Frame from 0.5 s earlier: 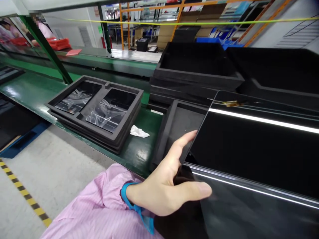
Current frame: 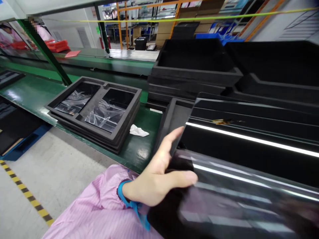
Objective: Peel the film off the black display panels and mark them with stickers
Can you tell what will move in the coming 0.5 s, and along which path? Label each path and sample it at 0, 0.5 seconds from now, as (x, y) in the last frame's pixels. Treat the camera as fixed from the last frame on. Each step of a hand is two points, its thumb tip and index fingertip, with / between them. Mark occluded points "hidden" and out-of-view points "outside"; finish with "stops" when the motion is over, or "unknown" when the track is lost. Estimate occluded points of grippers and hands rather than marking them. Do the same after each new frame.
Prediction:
black display panel with silver back: (244, 173) (203, 175)
left hand: (199, 173)/(183, 125) (164, 162)/(163, 129)

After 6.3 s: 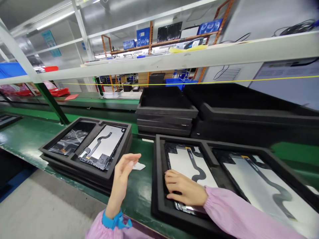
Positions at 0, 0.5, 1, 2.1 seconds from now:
black display panel with silver back: (189, 174) (192, 175) (196, 177) (190, 171)
left hand: (133, 159)/(137, 157) (167, 176)/(180, 172) (175, 179)/(177, 169) (162, 167)/(164, 162)
right hand: (165, 195)/(174, 195) (177, 188)/(178, 191) (191, 218)/(180, 187) (178, 195)/(172, 183)

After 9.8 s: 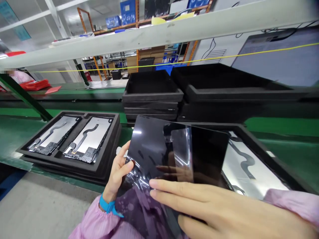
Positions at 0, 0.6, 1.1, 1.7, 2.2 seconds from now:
black display panel with silver back: (172, 176) (168, 164) (152, 157) outside (3, 84)
black foam tray: (152, 86) (152, 86) (152, 86) (126, 99) (88, 139)
left hand: (133, 160)/(131, 139) (134, 138)/(130, 125) (115, 138)/(113, 126) outside outside
right hand: (189, 222)/(173, 220) (181, 128)/(185, 136) (166, 121)/(169, 127) (131, 112)/(136, 105) (108, 132)/(104, 128)

